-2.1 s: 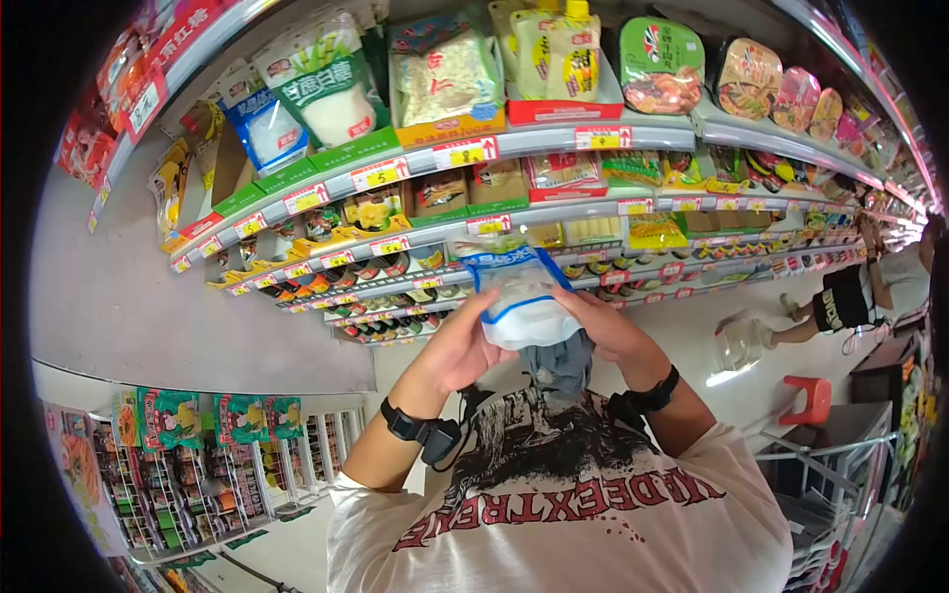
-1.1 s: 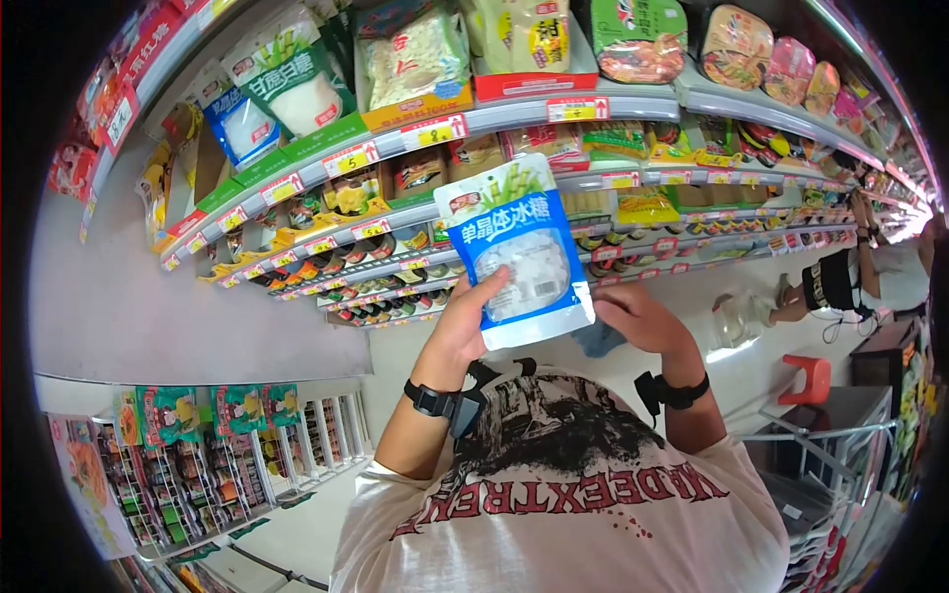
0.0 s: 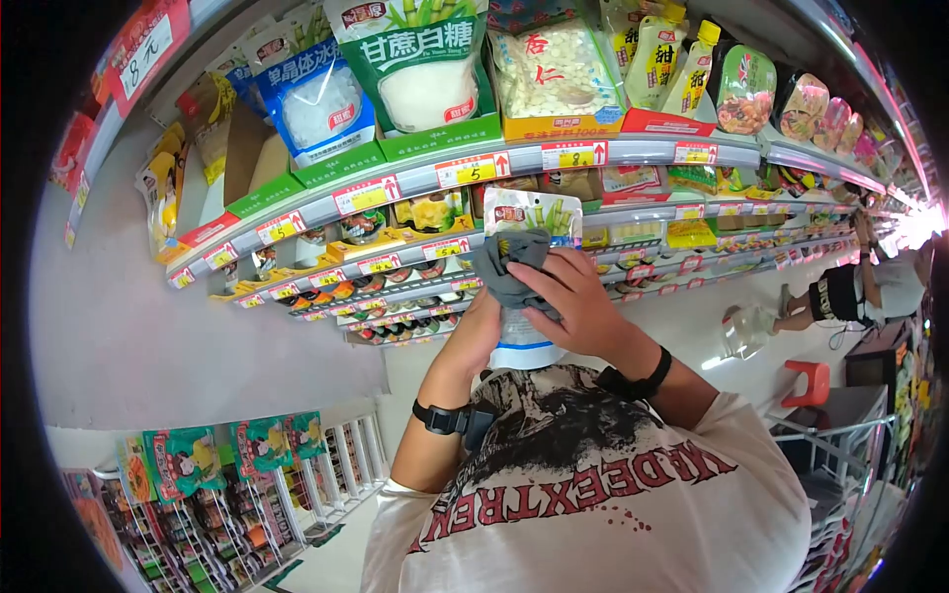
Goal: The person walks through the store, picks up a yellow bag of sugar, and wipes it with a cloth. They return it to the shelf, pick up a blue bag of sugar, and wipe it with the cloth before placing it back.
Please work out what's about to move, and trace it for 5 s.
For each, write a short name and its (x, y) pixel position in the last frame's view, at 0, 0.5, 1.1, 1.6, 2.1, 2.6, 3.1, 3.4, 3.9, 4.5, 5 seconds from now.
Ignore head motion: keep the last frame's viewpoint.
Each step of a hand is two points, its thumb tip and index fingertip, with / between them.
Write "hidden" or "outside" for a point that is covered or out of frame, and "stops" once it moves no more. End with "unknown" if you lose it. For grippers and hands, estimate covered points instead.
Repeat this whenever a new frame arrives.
blue bag of rock sugar: (531, 282) (520, 282) (672, 295) (743, 303) (742, 299) (740, 303) (745, 325) (741, 318) (732, 296) (718, 311) (738, 282)
gray cloth: (515, 270) (504, 274) (681, 292) (759, 291) (771, 285) (766, 287) (770, 287) (757, 269) (744, 280) (833, 287) (745, 302)
left hand: (500, 271)/(521, 263) (491, 283)/(519, 275) (644, 287)/(663, 281) (739, 289)/(738, 287) (737, 293)/(737, 291) (732, 296)/(733, 292) (748, 307)/(743, 306) (744, 316)/(736, 312) (719, 289)/(722, 285) (713, 282)/(724, 288) (719, 279)/(743, 278)
right hand: (531, 312)/(514, 269) (528, 316)/(507, 275) (687, 334)/(687, 300) (756, 325)/(766, 289) (765, 318)/(780, 278) (761, 321)/(775, 279) (766, 315)/(779, 272) (760, 293)/(768, 254) (752, 284)/(748, 255) (831, 291)/(850, 256) (740, 338)/(747, 307)

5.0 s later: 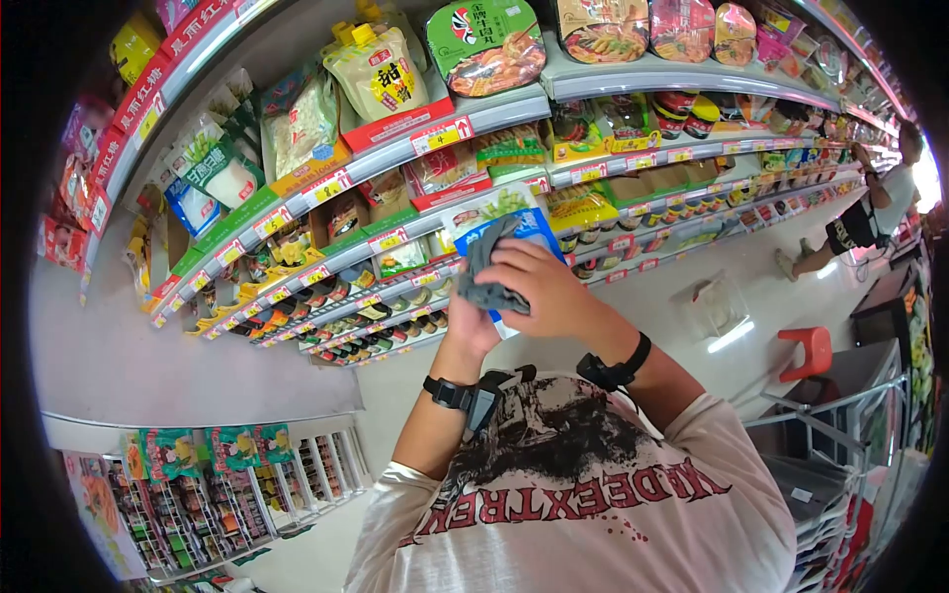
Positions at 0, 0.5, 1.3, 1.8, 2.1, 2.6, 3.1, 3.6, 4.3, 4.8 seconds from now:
blue bag of rock sugar: (504, 249) (448, 259) (411, 244) (519, 238) (496, 253) (438, 257) (376, 283) (302, 309) (337, 279) (426, 195)
gray cloth: (491, 270) (544, 268) (529, 257) (530, 265) (530, 268) (530, 274) (330, 274) (293, 279) (419, 281) (449, 259)
left hand: (470, 253)/(509, 243) (404, 263)/(448, 244) (380, 263)/(414, 232) (438, 243)/(455, 227) (454, 261)/(482, 247) (398, 264)/(433, 249) (357, 302)/(375, 283) (283, 320)/(305, 305) (312, 286)/(340, 271) (398, 200)/(442, 190)
right hand: (504, 313)/(485, 276) (563, 288)/(544, 267) (534, 293)/(528, 234) (557, 279)/(528, 254) (541, 283)/(512, 273) (517, 262)/(521, 247) (343, 311)/(309, 280) (308, 307)/(277, 274) (421, 269)/(421, 244) (457, 312)/(420, 272)

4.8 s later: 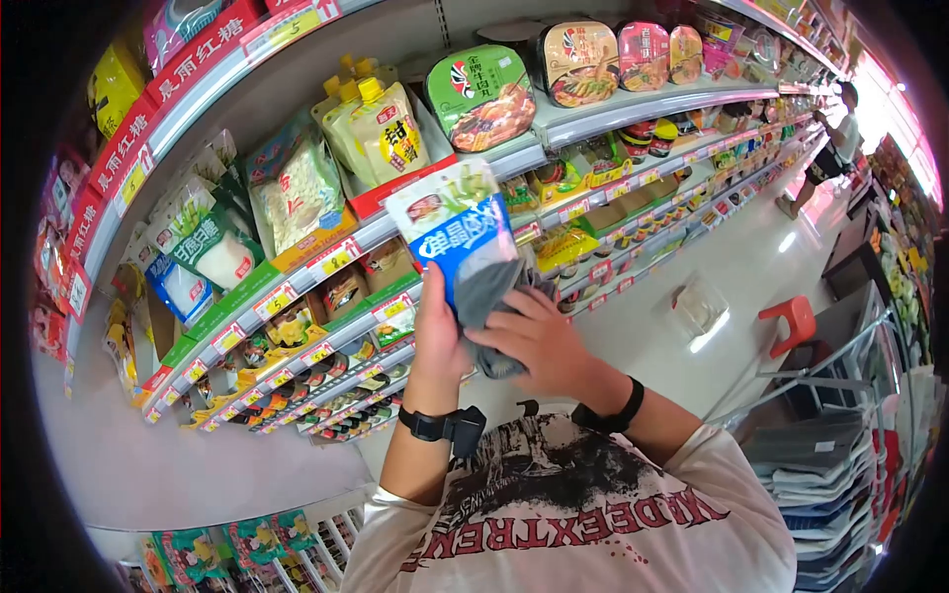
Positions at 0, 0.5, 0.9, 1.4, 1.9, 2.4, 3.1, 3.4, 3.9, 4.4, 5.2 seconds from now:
blue bag of rock sugar: (466, 255) (459, 282) (315, 343) (299, 344) (127, 357) (148, 293) (145, 279) (154, 273) stops
blue bag of rock sugar: (176, 282) (176, 282) (176, 282) (176, 282) (176, 282) (176, 282) (176, 282) (176, 282) (171, 276) (149, 358) (391, 330)
gray cloth: (497, 316) (528, 268) (457, 332) (334, 364) (303, 356) (347, 376) (384, 388) (393, 382) (390, 375) (409, 380) (469, 372)
left hand: (434, 264)/(474, 248) (411, 307)/(440, 278) (285, 382)/(303, 342) (280, 387)/(269, 359) (134, 382)/(135, 373) (146, 304)/(135, 293) (137, 293)/(131, 280) (127, 284)/(123, 277) (158, 290)/(166, 305) (129, 372)/(143, 373) (345, 328)/(375, 314)
right hand: (511, 366)/(474, 333) (529, 298)/(514, 247) (464, 344)/(443, 322) (320, 379)/(315, 364) (300, 354)/(297, 343) (345, 351)/(345, 350) (382, 356)/(381, 361) (393, 353)/(392, 357) (394, 347)/(390, 352) (407, 355)/(407, 360) (435, 344)/(431, 347)

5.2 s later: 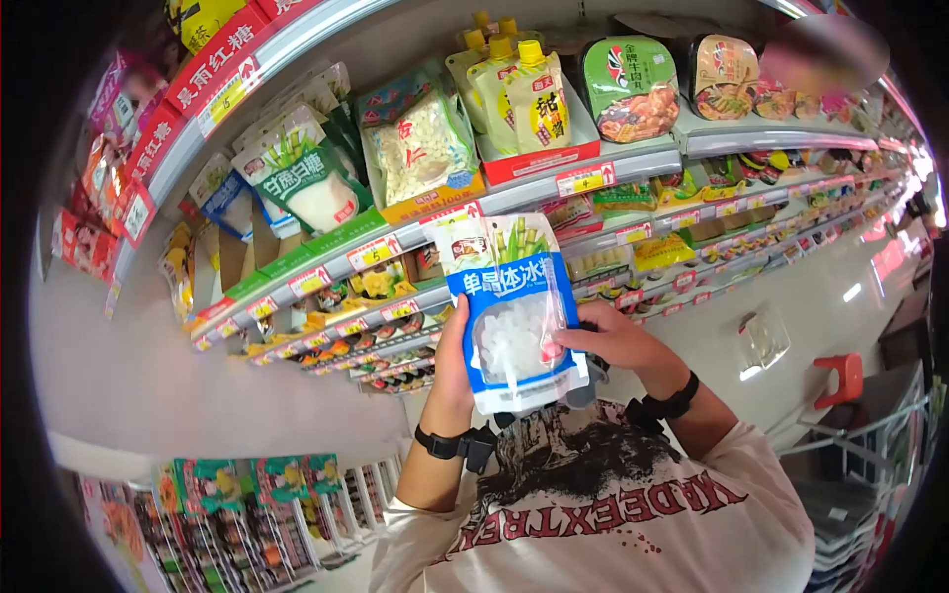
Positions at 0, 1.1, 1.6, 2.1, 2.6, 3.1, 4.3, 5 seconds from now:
blue bag of rock sugar: (512, 311) (463, 496) (470, 578) (413, 588) (342, 569) (298, 571) (277, 575) (267, 563)
gray cloth: (584, 371) (547, 517) outside (417, 589) (380, 562) (319, 576) (271, 591) (317, 552)
left hand: (463, 300)/(496, 291) (463, 510)/(471, 489) outside/(480, 583) outside (338, 585)/(340, 560) (279, 575)/(293, 561) (282, 591)/(287, 574) (249, 565)/(257, 550)
right hand: (558, 336)/(549, 336) (545, 527)/(530, 497) outside outside/(404, 571) (371, 568)/(363, 540) (308, 574)/(306, 557) outside/(256, 582) (309, 553)/(308, 536)

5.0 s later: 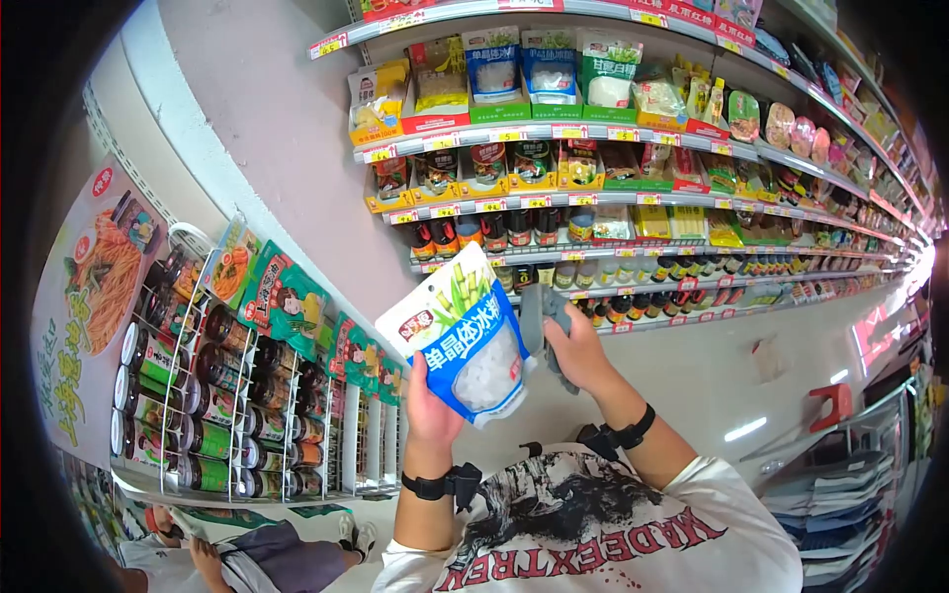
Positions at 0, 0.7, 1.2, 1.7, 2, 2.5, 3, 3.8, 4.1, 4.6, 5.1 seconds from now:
blue bag of rock sugar: (463, 341) (485, 323) (500, 326) (494, 350) (484, 366) (445, 375) (453, 374) (434, 395) (464, 384) (385, 397) (446, 423)
gray cloth: (550, 329) (483, 335) (497, 332) (514, 341) (524, 332) (511, 366) (515, 371) (505, 391) (469, 392) (414, 438) (474, 470)
left hand: (413, 351)/(449, 322) (473, 343)/(486, 322) (495, 343)/(511, 328) (497, 361)/(516, 344) (471, 373)/(495, 357) (392, 371)/(413, 347) (431, 381)/(445, 364) (399, 398)/(437, 384) (452, 395)/(478, 384) (366, 408)/(394, 383) (425, 440)/(460, 419)
right hand: (543, 325)/(538, 310) (486, 374)/(474, 326) (502, 367)/(487, 317) (516, 366)/(508, 303) (509, 339)/(523, 302) (493, 360)/(491, 342) (479, 361)/(482, 340) (496, 364)/(485, 353) (459, 418)/(456, 382) (427, 432)/(402, 411) (480, 479)/(450, 438)

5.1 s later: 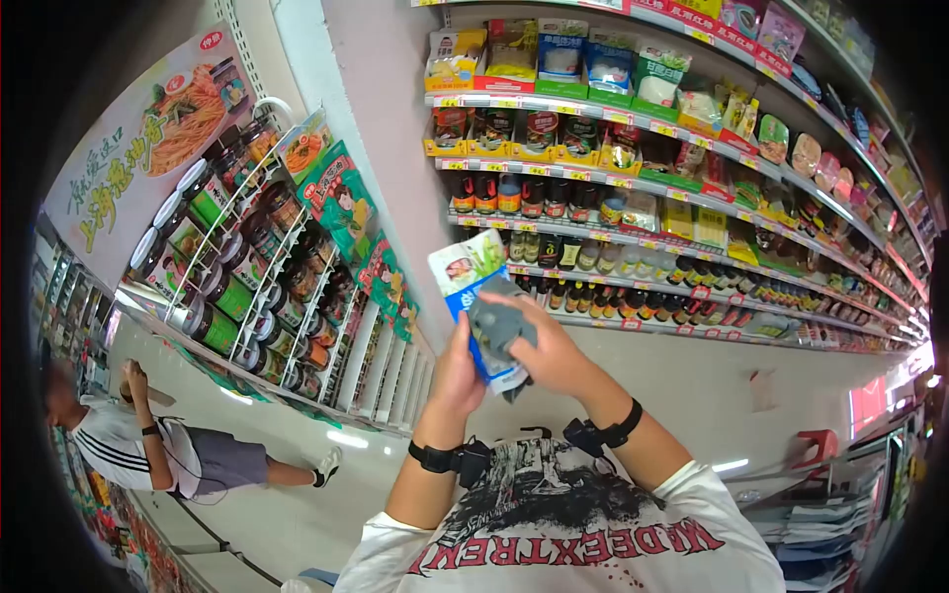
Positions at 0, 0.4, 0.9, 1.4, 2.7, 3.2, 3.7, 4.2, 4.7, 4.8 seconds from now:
blue bag of rock sugar: (480, 304) (554, 338) (530, 356) (426, 307) (371, 273) (434, 230) (507, 203) (551, 161) (572, 139) (580, 127)
gray cloth: (504, 335) (567, 385) (558, 416) (486, 362) (449, 334) (462, 276) (519, 240) (593, 169) (619, 159) (624, 157)
left hand: (458, 314)/(492, 305) (521, 353)/(564, 342) (500, 368)/(546, 357) (385, 312)/(436, 293) (348, 271)/(377, 253) (405, 228)/(435, 211) (481, 199)/(506, 191) (540, 157)/(554, 156) (568, 136)/(576, 135) (577, 126)/(585, 125)
right hand: (508, 346)/(490, 298) (568, 420)/(544, 381) (555, 453)/(543, 428) (479, 384)/(479, 329) (448, 322)/(459, 287) (457, 294)/(455, 261) (517, 262)/(516, 234) (597, 181)/(596, 157) (618, 168)/(625, 140) (624, 161)/(630, 137)

